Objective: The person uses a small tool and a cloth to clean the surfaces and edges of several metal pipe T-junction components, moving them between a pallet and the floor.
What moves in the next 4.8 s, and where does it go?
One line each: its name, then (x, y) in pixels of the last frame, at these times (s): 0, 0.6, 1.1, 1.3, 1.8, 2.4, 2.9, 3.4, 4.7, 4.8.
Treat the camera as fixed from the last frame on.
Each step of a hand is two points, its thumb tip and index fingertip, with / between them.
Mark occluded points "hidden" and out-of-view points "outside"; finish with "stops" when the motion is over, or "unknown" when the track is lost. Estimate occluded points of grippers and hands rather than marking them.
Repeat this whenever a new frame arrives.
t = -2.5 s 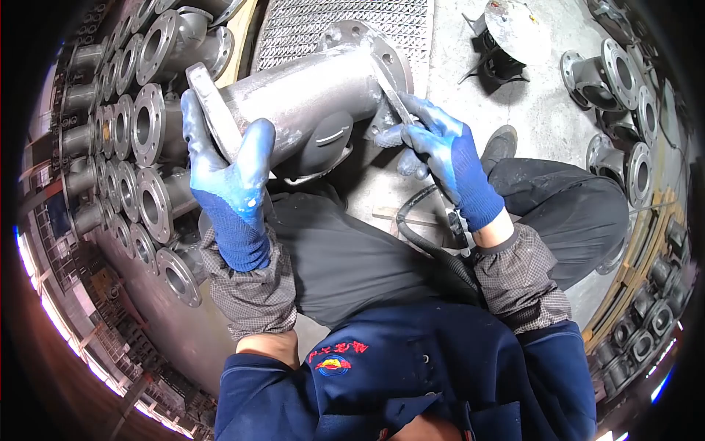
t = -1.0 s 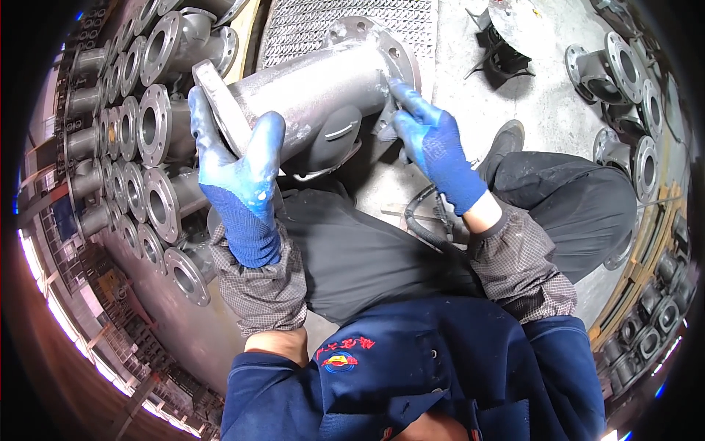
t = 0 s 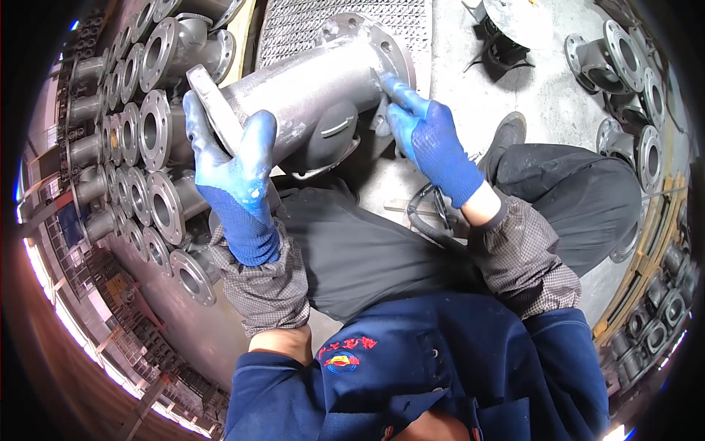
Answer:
gray flanged metal pipe T-junction: (305, 97) (304, 95) (304, 97) (305, 95) (302, 98) (304, 98) (293, 106) (293, 103) (266, 64) (260, 74)
thin flat metal scraper tool: (413, 138) (407, 142) (411, 151) (412, 144) (405, 147) (394, 151) (391, 124) (403, 111) (473, 33) (462, 31)
left hand: (268, 120)/(196, 99) (263, 121)/(194, 101) (265, 119)/(195, 102) (263, 120)/(197, 100) (262, 123)/(194, 103) (247, 117)/(195, 102) (232, 121)/(224, 95) (257, 141)/(209, 115) (205, 70)/(186, 42) (163, 70)/(183, 60)
right hand: (393, 110)/(385, 80) (387, 119)/(384, 86) (383, 126)/(377, 95) (388, 115)/(380, 93) (382, 110)/(371, 82) (385, 124)/(378, 88) (378, 91)/(364, 55) (386, 95)/(368, 77) (446, 7)/(420, 10) (435, 7)/(410, 11)

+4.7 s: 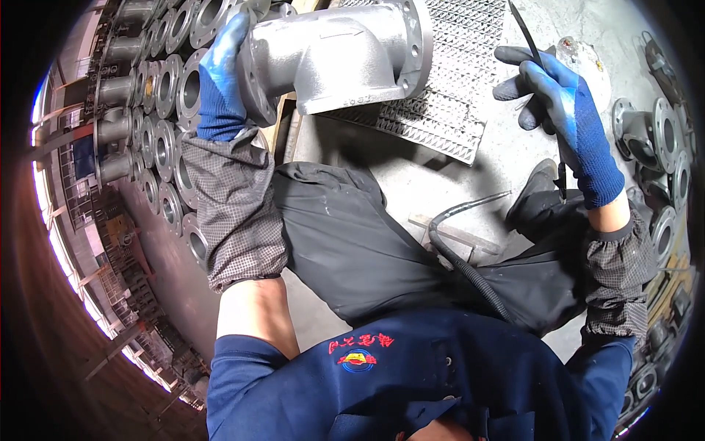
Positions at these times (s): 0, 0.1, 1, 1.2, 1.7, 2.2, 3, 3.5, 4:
gray flanged metal pipe T-junction: (336, 57) (324, 63) (315, 66) (323, 61) (364, 66) (396, 79) (396, 65) (365, 108) (446, 87)
thin flat metal scraper tool: (548, 94) (539, 89) (558, 88) (565, 87) (550, 75) (547, 76) (486, 27) (463, 39) (539, 40)
left hand: (271, 45)/(255, 9) (223, 32)/(245, 27) (229, 50)/(248, 52) (232, 39)/(247, 33) (295, 46)/(281, 3) (352, 87)/(367, 30) (294, 28)/(335, 29) (288, 72)/(289, 58) (388, 51)/(389, 12)
right hand: (531, 61)/(504, 53) (522, 59)/(495, 51) (545, 65)/(519, 50) (552, 64)/(525, 52) (532, 42)/(507, 32) (531, 33)/(511, 32) (456, 2)/outside (431, 9)/(418, 8) (519, 9)/(507, 11)

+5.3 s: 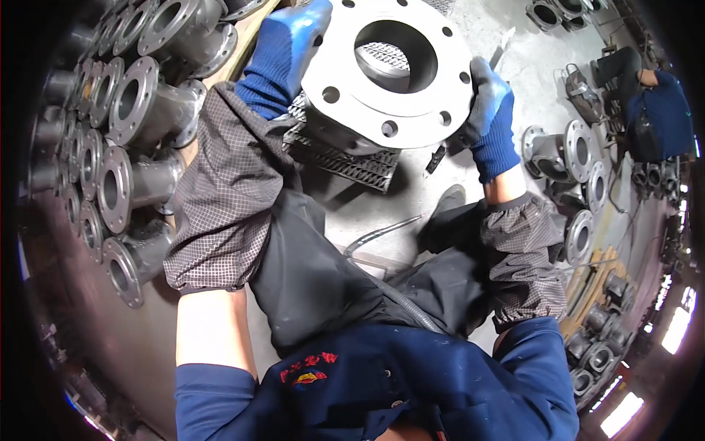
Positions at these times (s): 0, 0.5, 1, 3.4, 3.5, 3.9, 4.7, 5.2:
gray flanged metal pipe T-junction: (383, 77) (329, 97) (302, 130) (79, 134) (80, 114) (67, 123) (89, 70) (111, 45)
thin flat metal scraper tool: (474, 101) (433, 69) (411, 83) hidden (124, 11) (99, 70) (390, 110) (405, 117)
left hand: (331, 18)/(334, 17) (243, 47)/(281, 52) (263, 87)/(269, 62) (48, 162)/(49, 146) (47, 148)/(45, 131) unknown
right hand: (457, 76)/(462, 70) (411, 44)/(402, 52) (388, 61)/(380, 72) (81, 45)/(87, 41) (89, 31)/(95, 24) (72, 83)/(79, 82) (360, 82)/(354, 102) (380, 95)/(373, 112)

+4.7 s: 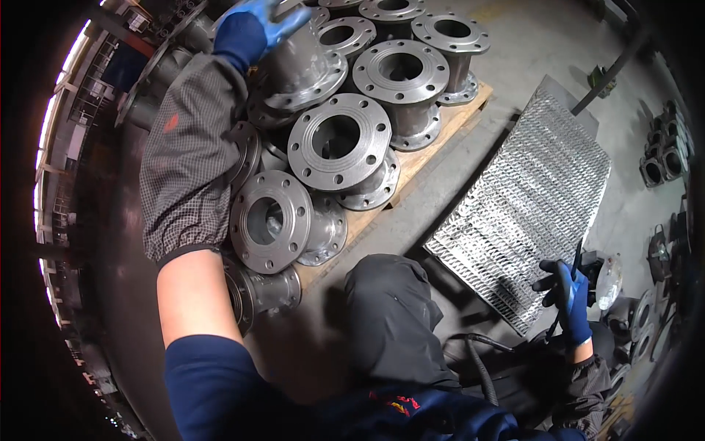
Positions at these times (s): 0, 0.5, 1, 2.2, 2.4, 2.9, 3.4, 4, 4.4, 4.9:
gray flanged metal pipe T-junction: (295, 57) (307, 42) (310, 26) (307, 15) stops
gray flanged metal pipe T-junction: (627, 314) (627, 314) (627, 314) (627, 314) (627, 314) (617, 330) (607, 338) (549, 377) (540, 369) (566, 364)
thin flat metal scraper tool: (568, 289) (569, 291) (556, 293) (614, 362) (596, 398) (609, 420) (603, 431) (569, 405) (553, 389) (583, 386)
left hand: (298, 10)/outside outside outside (557, 310)/(553, 301) (576, 315)/(571, 302) (624, 334)/(634, 322) (609, 339)/(616, 332) (522, 394)/(537, 383) (555, 346)/(547, 327) (573, 338)/(558, 333)
right hand: (560, 260)/(544, 266) (561, 269)/(547, 275) (549, 273)/(537, 276) (637, 348)/(620, 328) (628, 382)/(621, 360) (614, 413)/(615, 394) (604, 431)/(612, 412) (591, 389)/(584, 382) (569, 368)/(561, 372) (599, 365)/(589, 374)

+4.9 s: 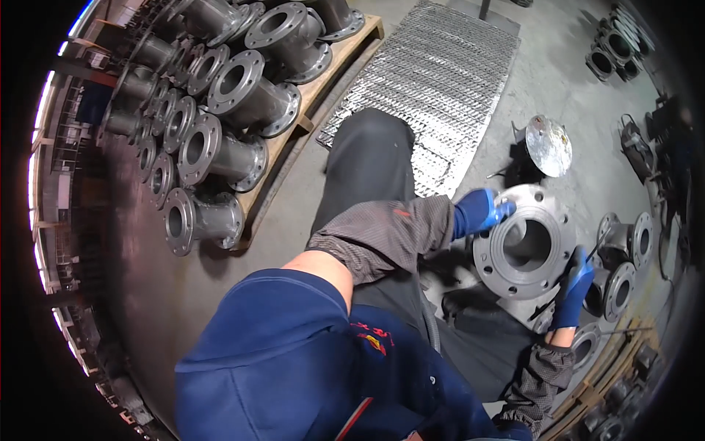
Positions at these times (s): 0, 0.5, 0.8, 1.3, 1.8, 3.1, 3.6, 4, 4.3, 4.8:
gray flanged metal pipe T-junction: (522, 245) (456, 136) (395, 93) (381, 89) (381, 89) (415, 118) (408, 121) (427, 131) (444, 135) (414, 132)
thin flat metal scraper tool: (567, 281) (537, 133) (498, 109) (497, 123) (500, 129) (494, 145) (496, 137) (515, 152) (522, 164) (513, 124)
left hand: (518, 208)/(503, 211) (410, 137)/(416, 128) (377, 116)/(396, 107) (393, 134)/(421, 145) (309, 30)/(324, 41) (390, 54)/(406, 45) (372, 65)/(386, 70) (408, 84)/(417, 66) (445, 74)/(440, 76) (375, 97)/(384, 83)
right hand: (579, 250)/(571, 265) (537, 104)/(528, 91) (482, 82)/(475, 72) (484, 91)/(470, 87) (487, 97)/(470, 96) (489, 100)/(483, 87) (479, 123)/(487, 97) (500, 130)/(492, 125) (499, 144)/(500, 137) (500, 111)/(492, 86)

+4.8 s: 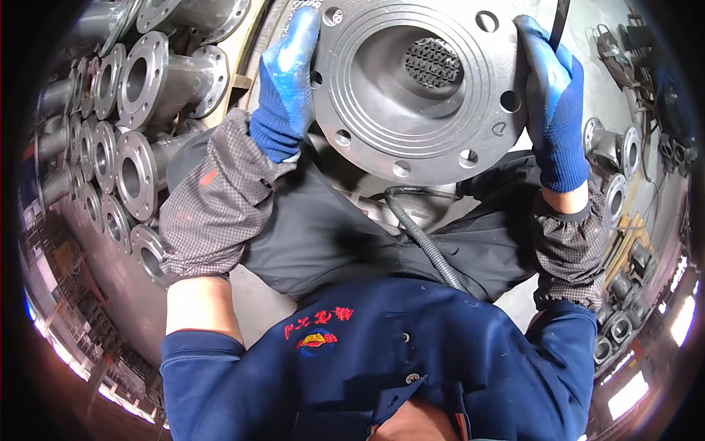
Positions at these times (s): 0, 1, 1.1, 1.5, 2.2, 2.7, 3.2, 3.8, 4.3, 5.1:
gray flanged metal pipe T-junction: (416, 88) (413, 42) (433, 42) (403, 18) (344, 26) (340, 29) (363, 24) (371, 23) (355, 39) (358, 39)
thin flat metal scraper tool: (542, 72) (533, 77) (523, 77) (489, 81) (487, 60) (489, 44) (469, 86) (478, 95) (513, 94) (509, 89)
left hand: (337, 40)/(342, 15) (398, 55)/outside (400, 16)/outside (377, 8)/outside (266, 49)/(255, 7) (269, 46)/(262, 13) (258, 10)/outside (278, 14)/outside (270, 53)/(275, 50) (271, 52)/(277, 48)
right hand: (523, 50)/(513, 18) (541, 21)/(517, 12) (520, 30)/(502, 28) (484, 37)/(477, 46) (475, 28)/(452, 23) (473, 20)/(451, 3) (457, 47)/(449, 48) (467, 57)/(451, 66) (503, 58)/(484, 44) (493, 69)/(487, 38)

